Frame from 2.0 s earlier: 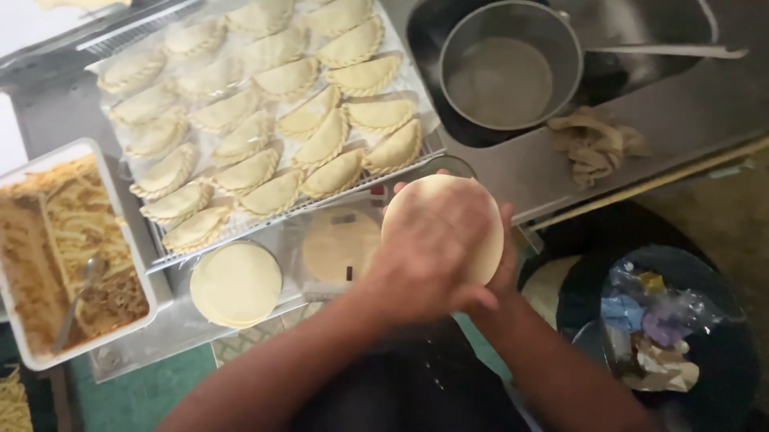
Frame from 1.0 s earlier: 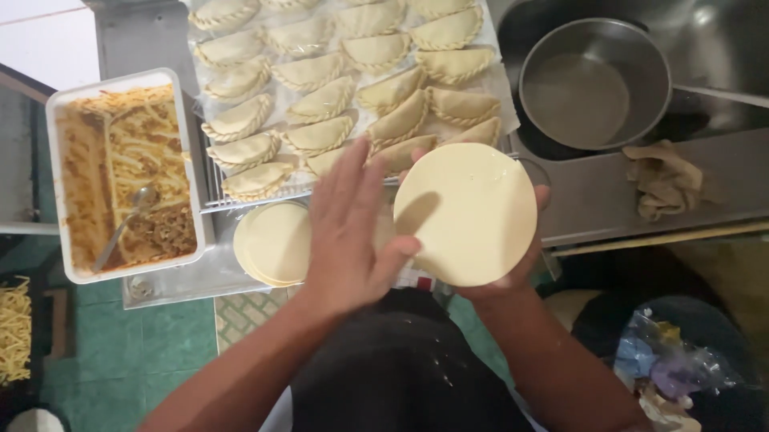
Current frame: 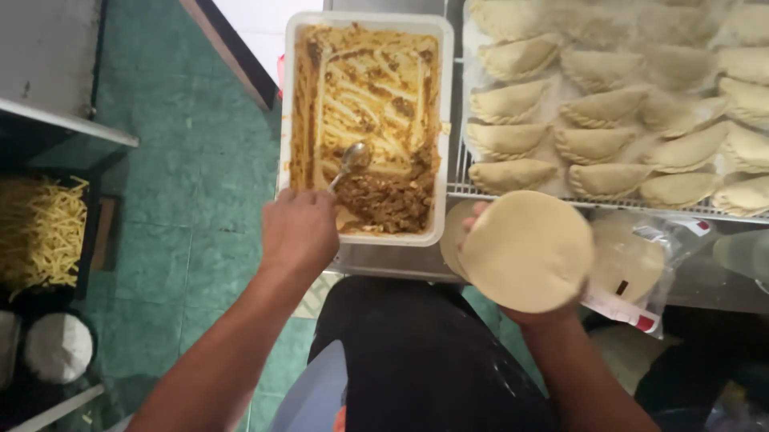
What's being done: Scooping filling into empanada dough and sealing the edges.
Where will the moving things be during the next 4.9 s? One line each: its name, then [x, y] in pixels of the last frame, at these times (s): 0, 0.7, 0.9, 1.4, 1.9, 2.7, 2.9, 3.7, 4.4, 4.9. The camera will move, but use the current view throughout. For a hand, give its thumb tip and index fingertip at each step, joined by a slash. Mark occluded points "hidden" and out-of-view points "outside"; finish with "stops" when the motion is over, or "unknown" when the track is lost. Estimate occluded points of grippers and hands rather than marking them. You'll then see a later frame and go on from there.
round empanada dough wrapper: [527, 251] [466, 234] [468, 233] [466, 236] [470, 235] [447, 190] [430, 187] [459, 229] [471, 222] [449, 202]
metal spoon: [335, 181] [351, 175] [329, 169] [375, 206] [379, 214] [372, 209] [387, 217] [354, 216] [335, 213] [400, 214]
left hand: [337, 213]/[329, 202] [340, 187]/[338, 188] [315, 200]/[314, 192] [364, 207]/[372, 209] [370, 216]/[382, 216] [354, 236]/[367, 212] [376, 236]/[387, 210] [337, 227]/[343, 224] [319, 221]/[335, 212] [383, 236]/[400, 212]
right hand: [580, 254]/[517, 190] [524, 209]/[459, 187] [526, 209]/[462, 187] [525, 211]/[458, 190] [527, 214]/[458, 195] [518, 179]/[456, 149] [504, 178]/[442, 148] [521, 207]/[456, 189] [537, 200]/[475, 171] [525, 186]/[467, 156]

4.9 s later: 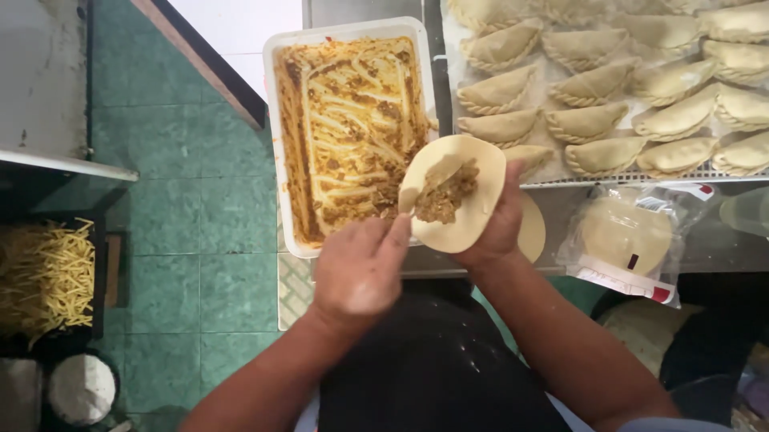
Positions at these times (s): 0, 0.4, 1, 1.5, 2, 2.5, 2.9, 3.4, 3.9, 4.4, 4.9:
round empanada dough wrapper: [452, 193] [454, 195] [486, 194] [513, 205] [586, 198] [647, 196] [658, 260] [673, 269] [712, 271] [677, 259] [659, 255]
metal spoon: [408, 215] [418, 225] [343, 223] [356, 218] [401, 225] stops
left hand: [393, 239]/[407, 212] [410, 248]/[419, 220] [331, 246]/[330, 234] [389, 245]/[377, 222] [612, 260]/[614, 196] [641, 237]/[636, 184] [660, 271]/[663, 233] [674, 270]/[669, 250] [700, 267]/[691, 245] [726, 280]/[696, 240] [675, 239]/[662, 229]
right hand: [526, 167]/[464, 145] [534, 167]/[456, 156] [562, 168]/[492, 154] [587, 163]/[499, 161] [612, 182]/[546, 172] [713, 173]/[623, 151] [667, 262]/[675, 225] [690, 258]/[687, 246] [710, 271]/[687, 226] [678, 263]/[658, 233] [667, 255]/[632, 230]

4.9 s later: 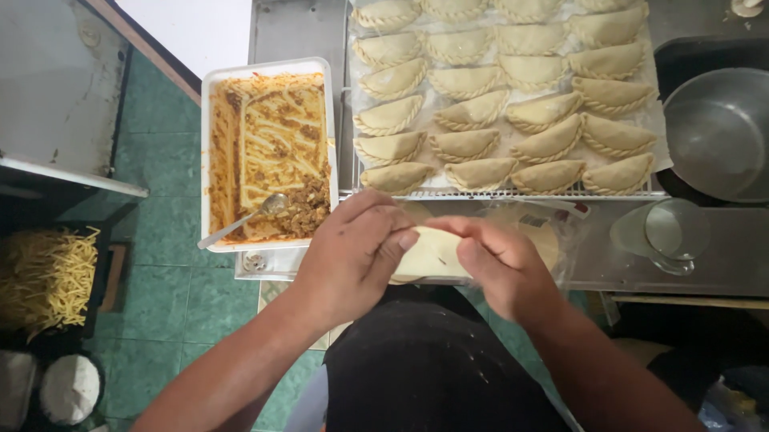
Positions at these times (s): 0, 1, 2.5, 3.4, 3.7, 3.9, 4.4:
round empanada dough wrapper: [430, 253] [433, 258] [457, 277] [447, 272] [438, 264] [442, 264] [446, 246]
left hand: [414, 234]/[415, 227] [434, 247]/[434, 232] [437, 290]/[430, 261] [435, 262]/[442, 246] [382, 265]/[388, 248] [393, 263]/[392, 256] [388, 251]/[388, 259]
right hand: [451, 257]/[435, 236] [436, 259]/[422, 239] [484, 290]/[467, 264] [464, 279]/[449, 249] [471, 267]/[448, 245] [477, 267]/[453, 245] [486, 228]/[456, 213]

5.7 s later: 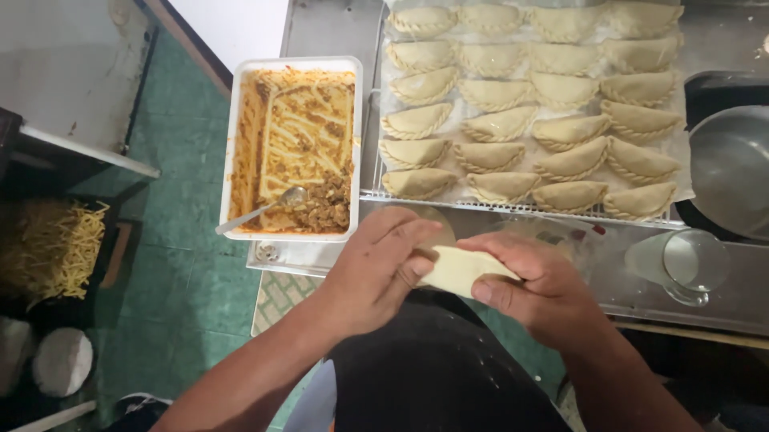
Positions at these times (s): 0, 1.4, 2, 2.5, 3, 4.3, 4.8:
round empanada dough wrapper: [460, 270] [477, 234] [460, 249] [468, 253] [458, 264] [453, 252] [457, 259]
left hand: [434, 258]/[437, 243] [447, 226]/[448, 220] [442, 241]/[450, 222] [458, 257]/[462, 239] [459, 264]/[459, 258] [434, 229]/[438, 231] [439, 239]/[437, 236]
right hand: [470, 294]/[459, 251] [460, 250]/[475, 205] [445, 266]/[452, 228] [438, 268]/[448, 225] [440, 276]/[445, 214] [504, 226]/[472, 212] [483, 261]/[468, 228]

